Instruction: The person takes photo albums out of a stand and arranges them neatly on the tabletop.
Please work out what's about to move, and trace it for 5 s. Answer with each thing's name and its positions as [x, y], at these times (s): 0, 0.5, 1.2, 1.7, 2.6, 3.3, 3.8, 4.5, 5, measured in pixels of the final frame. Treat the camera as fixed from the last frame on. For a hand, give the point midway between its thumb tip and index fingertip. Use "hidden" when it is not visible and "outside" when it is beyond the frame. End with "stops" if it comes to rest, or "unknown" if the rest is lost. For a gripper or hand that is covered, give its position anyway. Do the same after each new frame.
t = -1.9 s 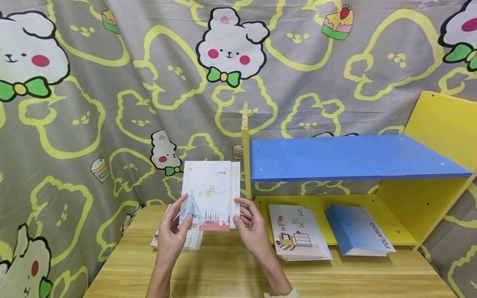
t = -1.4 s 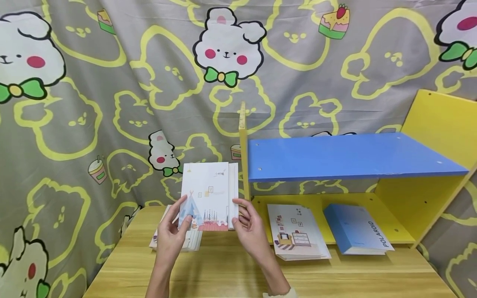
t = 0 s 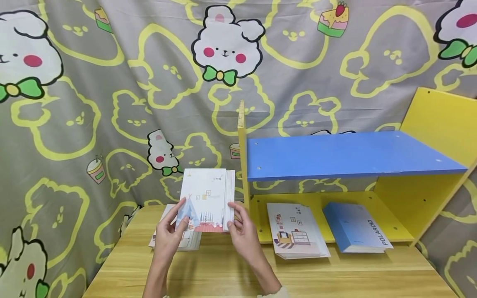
white photo album stack with blue tent cover: [206, 200] [208, 203] [209, 205] [209, 207] [210, 209] [210, 210] [211, 211] stops
left hand: [186, 209] [187, 211] [189, 214] [189, 214] [190, 216] [191, 217] [193, 218] stops

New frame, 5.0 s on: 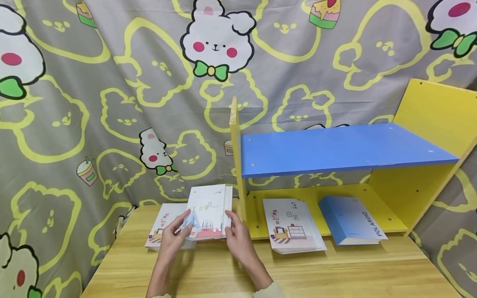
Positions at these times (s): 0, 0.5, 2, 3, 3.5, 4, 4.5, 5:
white photo album stack with blue tent cover: [208, 213] [209, 215] [210, 218] [213, 221] stops
left hand: [189, 219] [190, 221] [192, 225] [194, 229] stops
right hand: [225, 220] [225, 222] [226, 225] [228, 227] [228, 228] [230, 231] stops

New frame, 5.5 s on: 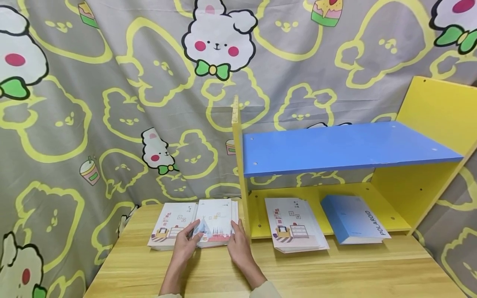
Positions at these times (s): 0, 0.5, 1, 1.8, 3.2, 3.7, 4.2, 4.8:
left hand: [199, 229] [200, 229] [197, 226] [197, 220] [209, 220] [215, 222] [221, 224] [235, 230]
right hand: [232, 229] [231, 229] [228, 229] [227, 229] [243, 231] [248, 233] [255, 235] [264, 231]

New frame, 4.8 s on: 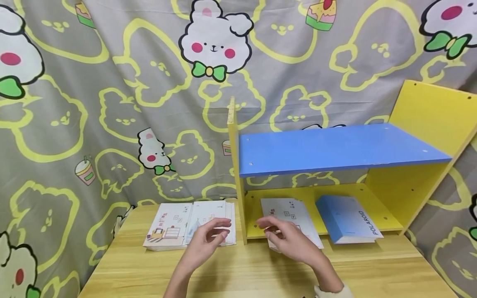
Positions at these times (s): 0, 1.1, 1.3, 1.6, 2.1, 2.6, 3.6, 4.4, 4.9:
left hand: [230, 230] [248, 233] [250, 233] [252, 233] [255, 233] [257, 232] [260, 231] [264, 233] [266, 232]
right hand: [260, 231] [281, 223] [284, 223] [289, 223] [298, 221] [303, 221] [310, 220] [314, 225] [314, 233]

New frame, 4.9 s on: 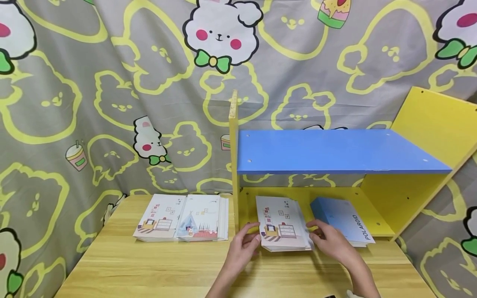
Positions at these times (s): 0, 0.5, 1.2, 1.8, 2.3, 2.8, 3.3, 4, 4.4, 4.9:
right hand: [309, 234] [304, 235] [299, 236] [297, 235] [296, 235] [296, 233] [298, 237] [297, 238] [301, 233] [306, 231]

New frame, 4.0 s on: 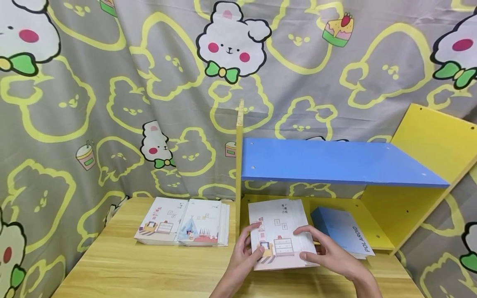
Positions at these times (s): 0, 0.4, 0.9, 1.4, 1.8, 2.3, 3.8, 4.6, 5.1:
white photo album stack with bedroom cover: [282, 234] [285, 235] [289, 235] [292, 234] [293, 233] [292, 232] [276, 221] [265, 213] [257, 210]
left hand: [263, 239] [266, 239] [268, 240] [269, 241] [270, 240] [269, 238] [249, 227] [235, 222] [227, 219]
right hand: [298, 245] [302, 240] [307, 238] [311, 238] [313, 236] [313, 236] [300, 229] [289, 223] [280, 220]

